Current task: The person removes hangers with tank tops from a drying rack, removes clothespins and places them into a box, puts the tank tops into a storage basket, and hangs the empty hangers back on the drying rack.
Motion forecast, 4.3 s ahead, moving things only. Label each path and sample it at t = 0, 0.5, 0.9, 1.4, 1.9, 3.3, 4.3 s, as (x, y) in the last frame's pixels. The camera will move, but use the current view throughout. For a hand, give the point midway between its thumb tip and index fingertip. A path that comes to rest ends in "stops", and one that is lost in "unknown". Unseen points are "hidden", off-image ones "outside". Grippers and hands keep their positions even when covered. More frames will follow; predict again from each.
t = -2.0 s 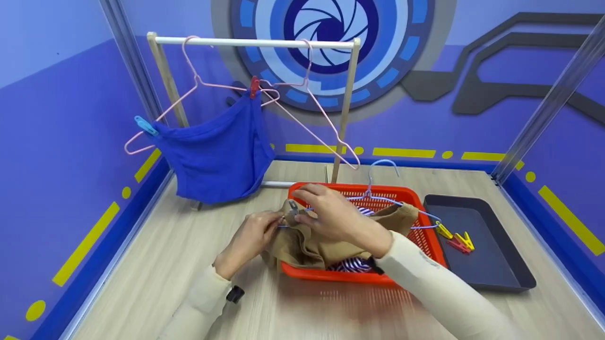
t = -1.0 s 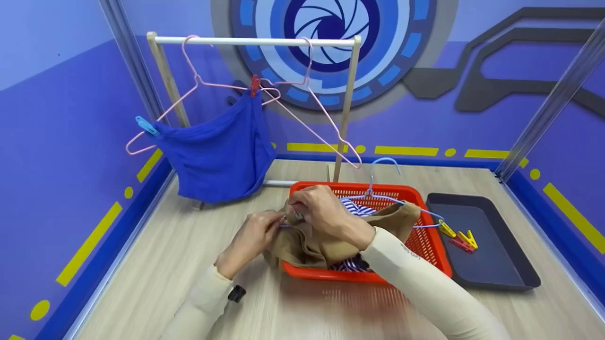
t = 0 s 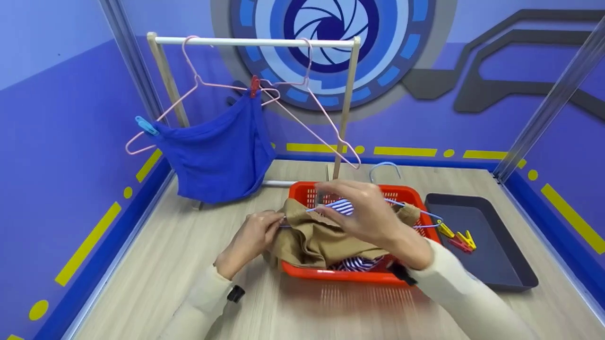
gray clothespin: (320, 198) (408, 189) (467, 191) (488, 212) (487, 232) stops
light blue wire hanger: (378, 198) (368, 201) stops
right hand: (319, 203) (410, 193) (462, 193) (481, 213) (484, 238) (411, 214) (415, 208)

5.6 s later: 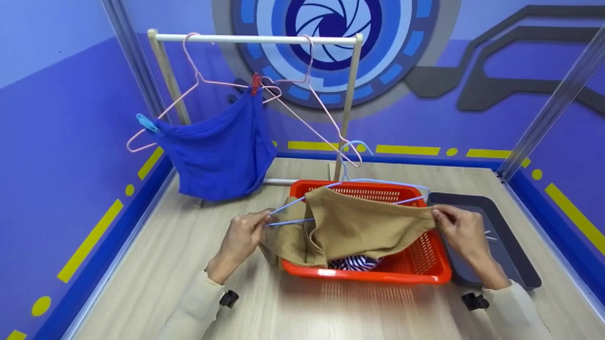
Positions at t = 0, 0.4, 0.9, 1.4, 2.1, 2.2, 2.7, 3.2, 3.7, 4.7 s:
light blue wire hanger: (346, 188) (353, 191) (362, 196) (364, 199) (364, 200) (364, 200) (382, 192) (388, 188) (381, 189) (371, 193)
tan tank top: (345, 228) (337, 234) (337, 234) (337, 234) (338, 236) (337, 235) (335, 233) (329, 231) (328, 236) (326, 234)
left hand: (274, 220) (279, 222) (287, 222) (297, 208) (330, 211) (328, 210) (306, 201) (283, 204) (309, 225) (306, 205)
right hand: (436, 213) (436, 216) (433, 209) (431, 213) (429, 213) (429, 212) (445, 208) (453, 206) (446, 206) (437, 210)

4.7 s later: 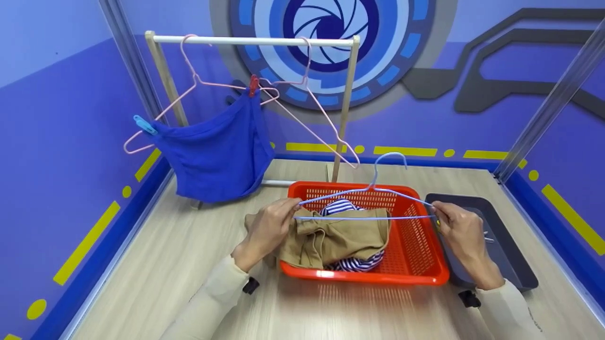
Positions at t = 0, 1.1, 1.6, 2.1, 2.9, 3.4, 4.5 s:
light blue wire hanger: (369, 195) (334, 186) (293, 163) (238, 129) (212, 108) (225, 102) (258, 95)
left hand: (304, 207) (266, 206) (228, 196) (183, 188) (169, 174) (193, 163) (235, 147)
right hand: (434, 211) (426, 226) stops

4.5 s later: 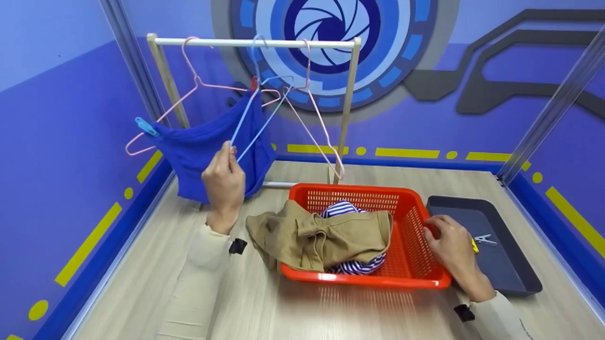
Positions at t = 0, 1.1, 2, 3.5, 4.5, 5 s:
light blue wire hanger: (259, 97) (267, 92) (276, 100) (267, 100) stops
tan tank top: (323, 238) (323, 238) (323, 238) (325, 238) (327, 233) (339, 226)
left hand: (236, 149) (243, 135) (251, 147) (280, 236) (278, 213) (313, 190)

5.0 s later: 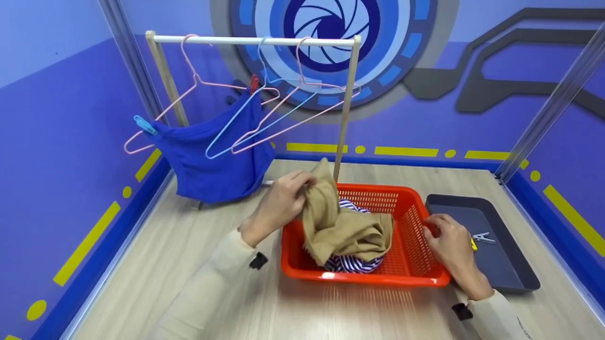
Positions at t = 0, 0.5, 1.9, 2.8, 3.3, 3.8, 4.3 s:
pink wire hanger: (198, 89) (198, 89) (198, 89) (198, 89) (202, 89) (204, 89) (191, 69)
light blue clothespin: (144, 125) (144, 125) (144, 125) (144, 125) (160, 135) (163, 133) (145, 127)
red clothespin: (254, 84) (254, 84) (254, 84) (254, 84) (246, 80) (243, 81) (237, 57)
left hand: (313, 189) (332, 197) (186, 126) (147, 140) (165, 149) (171, 149) (155, 143)

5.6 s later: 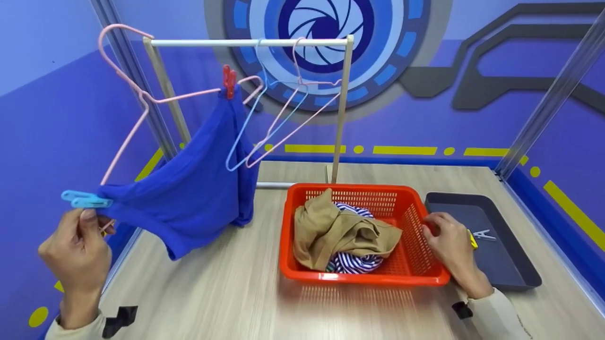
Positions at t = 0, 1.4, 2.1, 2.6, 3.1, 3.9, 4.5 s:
pink wire hanger: (151, 110) (298, 122) (358, 139) (375, 177) (372, 190) (366, 195) (366, 196)
blue tank top: (197, 190) (284, 204) (321, 215) (320, 234) (316, 238) stops
light blue clothespin: (86, 199) (205, 179) (273, 176) (298, 196) (299, 203) (297, 212) (296, 214)
red clothespin: (229, 81) (384, 113) (427, 141) (423, 186) (419, 200) (417, 203) (418, 205)
left hand: (99, 210) (214, 195) (277, 192) (299, 208) (300, 213) (299, 221) (298, 223)
right hand: (427, 225) (427, 225) (427, 225) (427, 225) (427, 225) (433, 223) (422, 204)

